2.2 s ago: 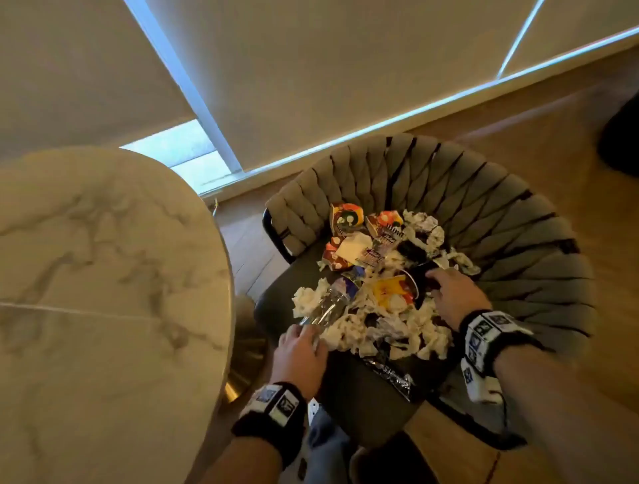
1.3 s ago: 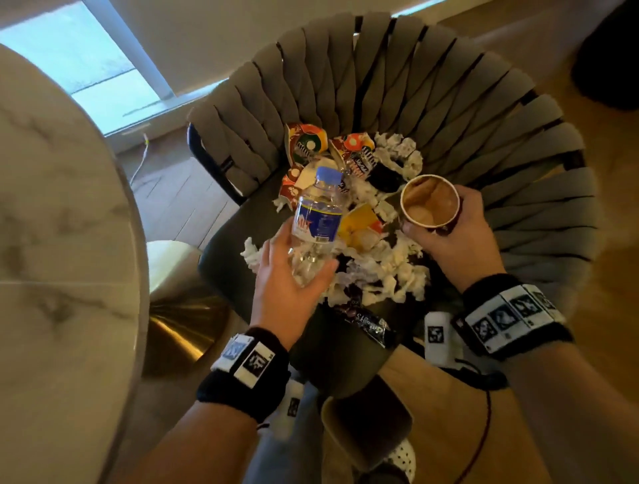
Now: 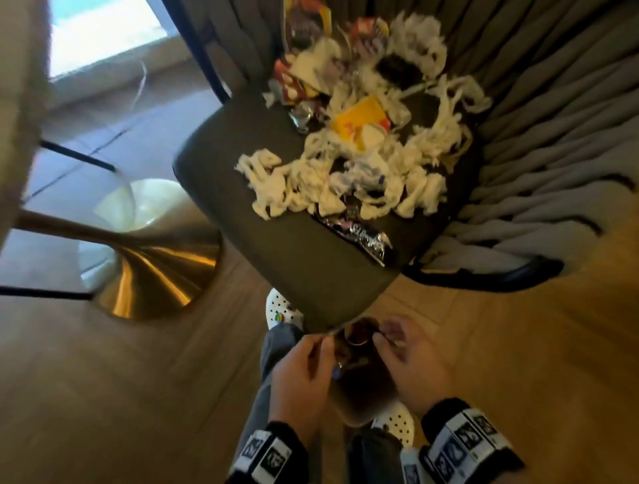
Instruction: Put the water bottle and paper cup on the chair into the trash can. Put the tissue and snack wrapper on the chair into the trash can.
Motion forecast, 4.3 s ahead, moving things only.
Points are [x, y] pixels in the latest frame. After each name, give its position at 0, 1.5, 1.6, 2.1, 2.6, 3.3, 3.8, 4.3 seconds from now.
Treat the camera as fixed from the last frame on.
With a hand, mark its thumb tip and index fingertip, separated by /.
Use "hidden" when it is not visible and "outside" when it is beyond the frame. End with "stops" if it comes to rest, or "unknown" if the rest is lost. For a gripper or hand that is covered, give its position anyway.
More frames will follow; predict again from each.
black snack wrapper: [359, 237] [395, 177] [410, 166] [467, 134] [463, 365] [370, 355] hidden hidden
crumpled white tissue: [272, 183] [311, 196] [296, 190] [297, 212] [344, 365] [349, 360] hidden hidden
crumpled white tissue: [411, 186] [393, 157] [384, 158] [401, 166] [401, 369] hidden hidden hidden
long twisted white tissue: [444, 125] [444, 125] [444, 125] [444, 125] [444, 125] [444, 125] [444, 125] [444, 110]
left hand: [330, 343]/[337, 344] [305, 165]/[287, 151] [289, 158]/[279, 139] [294, 138]/[298, 149] [366, 382]/[373, 368] [352, 363]/[352, 361] [326, 184]/[322, 163] [372, 129]/[345, 112]
right hand: [375, 338]/[379, 320] [386, 194]/[404, 178] [397, 176]/[417, 157] [438, 146]/[429, 160] [428, 362]/[423, 374] [383, 339]/[382, 335] [378, 231]/[373, 216] [416, 118]/[454, 105]

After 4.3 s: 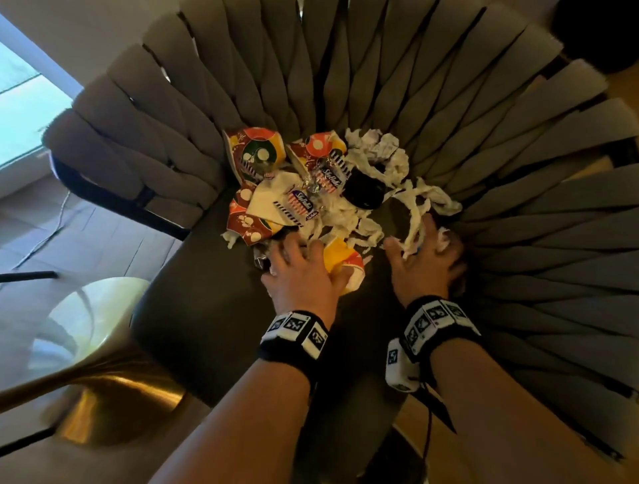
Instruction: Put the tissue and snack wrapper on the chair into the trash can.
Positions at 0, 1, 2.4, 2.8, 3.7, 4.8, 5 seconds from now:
crushed yellow paper cup: [343, 262] outside hidden hidden hidden outside hidden
long twisted white tissue: [414, 222] outside outside hidden hidden hidden hidden
white and red snack wrapper bunch: [280, 203] [280, 203] [280, 203] [280, 203] [281, 222] outside [361, 453]
bunch of white tissue strips: [347, 220] [347, 220] [347, 220] [347, 220] [362, 234] [337, 254] [337, 254]
left hand: [348, 267]/[316, 243] outside [322, 458]/[328, 452] [266, 270]/[224, 239] [275, 225]/[268, 221] outside outside/[356, 480]
right hand: [391, 243]/[425, 222] outside [395, 368]/[399, 343] [396, 299]/[388, 291] [387, 263]/[380, 240] outside [377, 470]/[385, 449]

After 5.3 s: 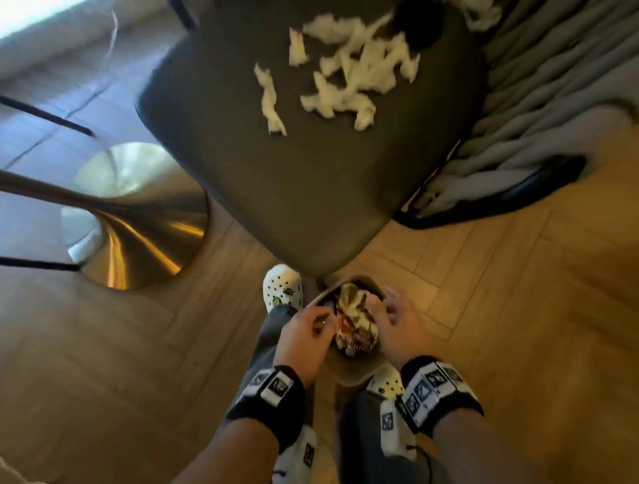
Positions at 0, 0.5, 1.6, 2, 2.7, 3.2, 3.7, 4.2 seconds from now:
crushed paper cup with green print: outside outside outside outside [340, 318] [350, 300] [350, 300] hidden
bunch of white tissue strips: [359, 72] [360, 79] [372, 25] [365, 82] [363, 329] [362, 330] [362, 330] hidden
left hand: [336, 317]/[334, 311] [292, 118]/[280, 74] outside outside [344, 326]/[340, 307] [346, 319]/[321, 304] [315, 185]/[321, 200] [321, 42]/[303, 9]
right hand: [370, 296]/[380, 289] [308, 100]/[361, 17] outside outside/[346, 16] [349, 334]/[350, 337] [360, 319]/[358, 311] [365, 137]/[361, 150] [391, 34]/[436, 3]

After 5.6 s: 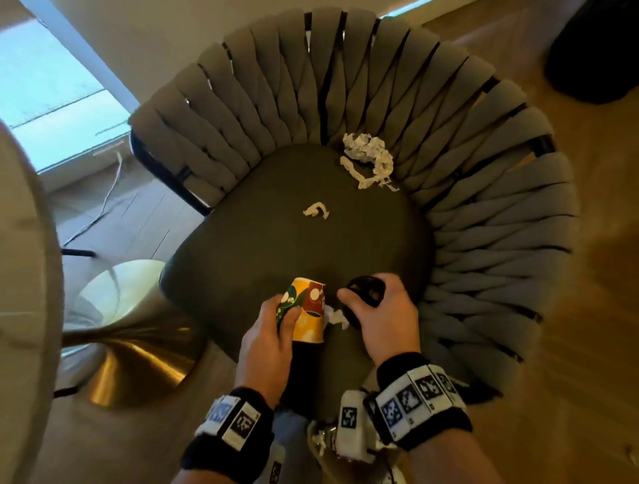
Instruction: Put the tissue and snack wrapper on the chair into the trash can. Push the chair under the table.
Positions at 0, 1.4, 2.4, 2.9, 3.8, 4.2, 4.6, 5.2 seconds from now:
crushed paper cup with orange print: [305, 309] [337, 434] stops
large wad of white tissue: [368, 159] [368, 159] hidden hidden hidden hidden [361, 414] [361, 414]

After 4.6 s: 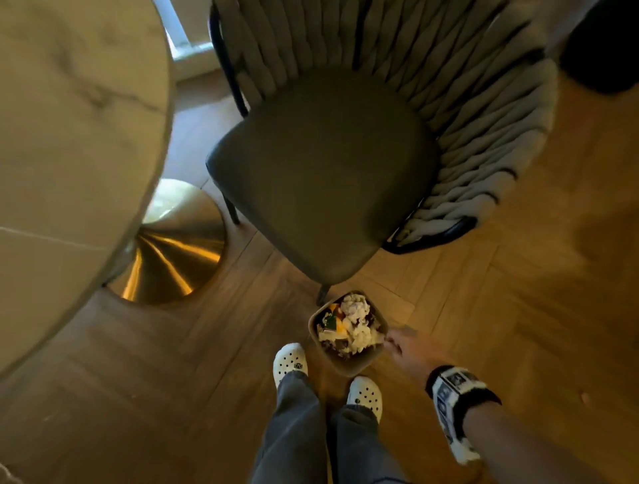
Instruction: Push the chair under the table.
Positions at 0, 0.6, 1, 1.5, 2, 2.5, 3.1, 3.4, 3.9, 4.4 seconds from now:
grey woven-back chair: [364, 140] [364, 140] [364, 140] [364, 140] [364, 140] [364, 140] [335, 159] [330, 155] [301, 179] [297, 181]

